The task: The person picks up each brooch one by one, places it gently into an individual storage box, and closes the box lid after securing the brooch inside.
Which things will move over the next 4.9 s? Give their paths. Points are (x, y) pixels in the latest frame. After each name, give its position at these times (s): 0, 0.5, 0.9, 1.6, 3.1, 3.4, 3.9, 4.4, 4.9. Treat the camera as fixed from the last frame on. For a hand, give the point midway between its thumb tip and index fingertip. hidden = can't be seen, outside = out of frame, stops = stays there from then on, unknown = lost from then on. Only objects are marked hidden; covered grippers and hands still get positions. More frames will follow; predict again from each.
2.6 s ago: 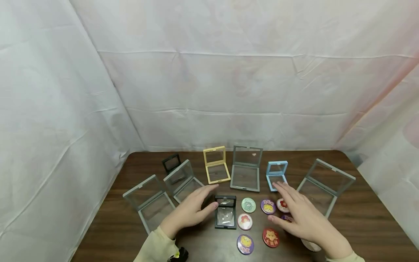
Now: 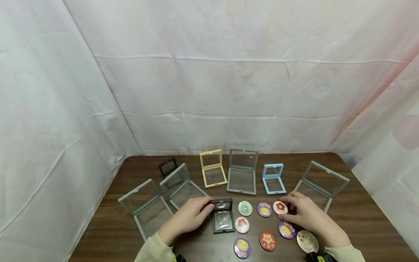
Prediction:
white brooch with red flower: (280, 207) (280, 208) (280, 205) (247, 217) (224, 221) stops
right hand: (279, 211) (279, 211) (277, 209) (245, 220) (222, 224) (221, 224) (222, 223) (226, 223) (226, 223)

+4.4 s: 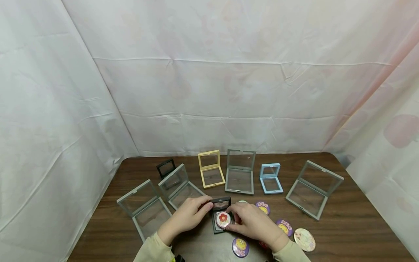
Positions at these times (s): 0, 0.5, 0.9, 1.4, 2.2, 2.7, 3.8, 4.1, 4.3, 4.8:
left hand: (214, 205) (213, 205) (213, 205) (214, 205) (213, 205) (214, 207) (216, 218) (216, 221) stops
right hand: (225, 223) (225, 222) (224, 222) (224, 222) (230, 206) (229, 205) (230, 216) (230, 219) (229, 221) (229, 224)

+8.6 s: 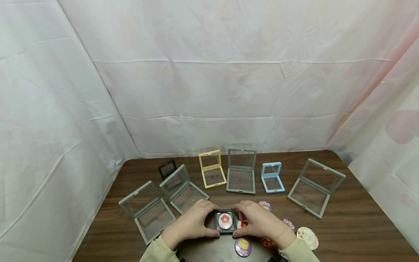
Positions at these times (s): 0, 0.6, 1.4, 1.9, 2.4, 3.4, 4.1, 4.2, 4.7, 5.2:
white brooch with red flower: (225, 221) (225, 221) (224, 216) (223, 211) stops
small black storage box: (225, 221) (225, 221) (225, 216) (224, 212) stops
right hand: (230, 223) (230, 223) (232, 217) (231, 213) (232, 212) (303, 177) (341, 175) (341, 176) (339, 180) (336, 182)

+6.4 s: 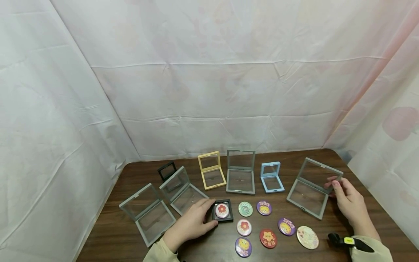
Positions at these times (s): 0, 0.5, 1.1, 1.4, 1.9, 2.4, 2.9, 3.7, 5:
pale green round brooch: (245, 209) (245, 209) (245, 209) (245, 209) (246, 209) (246, 209) (246, 209) (246, 208) (261, 199)
left hand: (215, 213) (216, 212) (240, 207) (243, 208) (246, 210) (247, 211) (247, 212) (246, 213) (261, 204)
right hand: (334, 182) (333, 181) (333, 181) (333, 180) (333, 180) (332, 180) (332, 181) (328, 183) (325, 184)

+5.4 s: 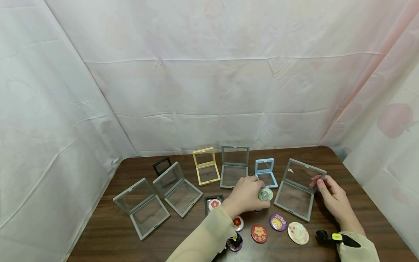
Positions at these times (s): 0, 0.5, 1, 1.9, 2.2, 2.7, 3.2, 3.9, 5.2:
pale green round brooch: (266, 194) (280, 198) (288, 196) (292, 198) stops
left hand: (267, 197) (282, 200) (289, 198) (293, 200) (294, 200) (294, 200) (293, 200) (294, 200) (283, 201)

